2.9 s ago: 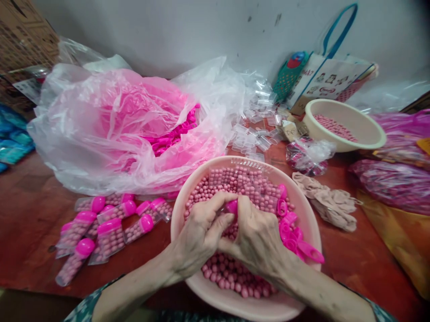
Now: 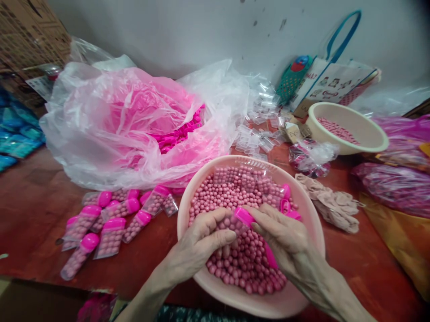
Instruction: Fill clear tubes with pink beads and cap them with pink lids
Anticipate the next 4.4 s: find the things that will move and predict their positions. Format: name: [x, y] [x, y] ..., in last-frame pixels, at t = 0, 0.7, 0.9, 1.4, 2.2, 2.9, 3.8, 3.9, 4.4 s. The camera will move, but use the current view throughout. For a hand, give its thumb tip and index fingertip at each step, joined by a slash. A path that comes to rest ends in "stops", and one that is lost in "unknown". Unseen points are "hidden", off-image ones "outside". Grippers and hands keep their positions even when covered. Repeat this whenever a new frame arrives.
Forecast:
clear tube of pink beads: [232, 226] [231, 225] [229, 225] [226, 222] [227, 222] [221, 222] [156, 219] [155, 217] [155, 221]
pink flip lid: [244, 216] [239, 215] [237, 217] [230, 213] [235, 210] [226, 210] [162, 212] stops
clear tube of pink beads: [272, 195] [272, 195] [272, 195] [272, 195] [272, 195] [272, 195] [273, 203] [273, 203] [261, 219]
left hand: [238, 233]/[243, 224] [237, 234]/[238, 237] [237, 231]/[236, 235] [228, 223]/[229, 212] [230, 217]/[235, 212] [224, 220]/[227, 196] [162, 219]/[160, 205] [160, 217]/[155, 203] [238, 231]/[238, 206]
right hand: [262, 227]/[240, 209] [261, 228]/[237, 210] [261, 229]/[237, 209] [217, 238]/[233, 222] [246, 217]/[250, 196] [217, 229]/[225, 223] [277, 208]/[272, 205] [279, 208]/[274, 207] [262, 214]/[265, 201]

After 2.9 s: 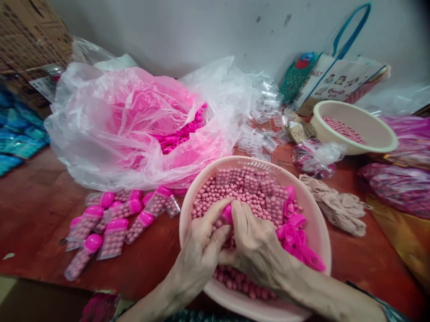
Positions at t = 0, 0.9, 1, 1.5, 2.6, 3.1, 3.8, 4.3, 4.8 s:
clear tube of pink beads: [224, 225] [158, 220] [157, 219] [157, 223] stops
pink flip lid: [228, 213] [165, 213] stops
clear tube of pink beads: [275, 207] [276, 205] [276, 205] [263, 222] [242, 233] [245, 238] [239, 235] [239, 240] [235, 239]
pink flip lid: hidden hidden hidden [278, 243] [272, 237] [267, 228] [256, 229] [250, 229] [242, 226]
left hand: [227, 223]/[229, 198] [164, 220]/[162, 206] [162, 219]/[157, 204] [241, 235]/[241, 208] [238, 236]/[248, 226] [245, 241]/[254, 229] [240, 238]/[245, 224] [242, 240]/[249, 227] [239, 237]/[246, 232]
right hand: [219, 233]/[228, 226] [281, 210]/[275, 207] [283, 210]/[278, 209] [266, 218]/[269, 204] [273, 252]/[270, 252] [269, 237]/[261, 230] [267, 240]/[257, 220] [271, 247]/[251, 231] [259, 237]/[246, 231]

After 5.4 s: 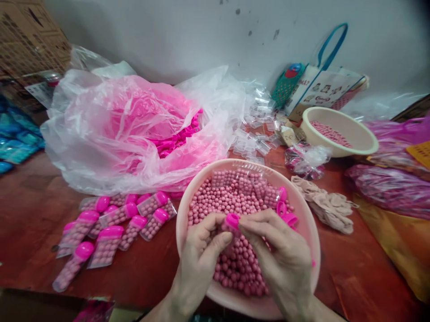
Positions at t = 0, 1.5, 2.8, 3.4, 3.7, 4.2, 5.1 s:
clear tube of pink beads: [228, 235] [225, 245] [230, 241] [228, 246] [228, 249] [224, 240] [219, 240]
pink flip lid: [232, 221] [228, 231] [235, 226] [234, 230] [230, 232] [227, 223] [223, 224]
left hand: [232, 232]/[236, 230] [237, 240]/[235, 222] [235, 238]/[232, 208] [234, 234]/[236, 214] [237, 236]/[239, 224] [234, 228]/[230, 216] [230, 234]/[223, 215]
right hand: [248, 231]/[236, 226] [226, 255]/[232, 245] [226, 258]/[237, 231] [233, 248]/[234, 240] [220, 259]/[235, 252] [219, 255]/[227, 232] [213, 261]/[228, 231]

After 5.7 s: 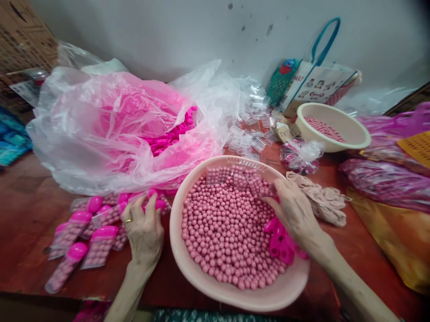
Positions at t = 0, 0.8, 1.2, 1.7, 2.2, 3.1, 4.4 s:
clear tube of pink beads: [146, 213] [153, 219] stops
clear tube of pink beads: [268, 191] [230, 224] [228, 227] [228, 225] [230, 236] [224, 232] [224, 232]
pink flip lid: hidden [277, 223] [250, 221] [248, 213] [238, 223] [232, 221] [228, 219]
left hand: [161, 207]/[159, 196] [235, 230]/[238, 219] [234, 232]/[237, 221] [232, 232]/[236, 223] [237, 239]/[241, 233] unknown
right hand: [267, 196]/[271, 198] [290, 221]/[274, 214] [270, 224]/[260, 218] [254, 216]/[252, 220] [262, 235]/[236, 226] [230, 246]/[234, 222] [220, 251]/[228, 229]

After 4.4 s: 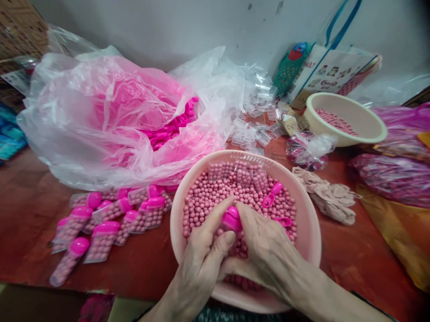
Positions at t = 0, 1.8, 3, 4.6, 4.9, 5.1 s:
pink flip lid: [232, 218] [81, 214] hidden hidden hidden hidden
left hand: [230, 230]/[229, 200] [78, 215]/[68, 204] [10, 248]/outside [151, 207]/[161, 197] [215, 189]/[222, 185] [243, 197]/[254, 187]
right hand: [223, 252]/[231, 228] outside/[132, 273] [61, 263]/[75, 246] unknown

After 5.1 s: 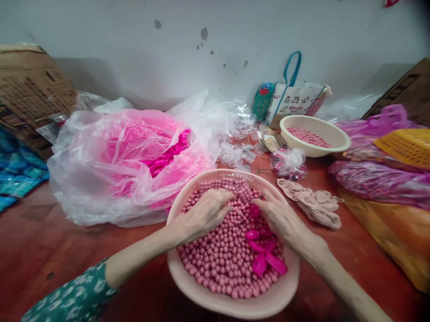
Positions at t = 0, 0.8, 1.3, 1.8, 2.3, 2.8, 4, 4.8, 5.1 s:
clear tube of pink beads: [245, 192] [255, 195] [242, 189] [234, 223] [226, 229] [224, 224] [220, 223] [214, 219] [160, 224]
pink flip lid: [255, 209] [250, 212] [264, 201] [243, 213] [232, 220] [230, 214] [228, 213] [219, 208] [164, 207]
left hand: [229, 208]/[237, 198] [257, 206]/[261, 199] [248, 193]/[249, 191] [242, 232]/[239, 227] [234, 235]/[235, 234] [233, 229]/[235, 211] [229, 224]/[229, 198] [223, 217]/[227, 198] [166, 211]/[162, 199]
right hand: [265, 208]/[254, 207] [265, 216]/[253, 208] [269, 208]/[262, 203] [258, 224]/[246, 210] [248, 235]/[234, 222] [228, 244]/[232, 214] [234, 220]/[234, 201] [208, 237]/[223, 213] [250, 211]/[253, 205]

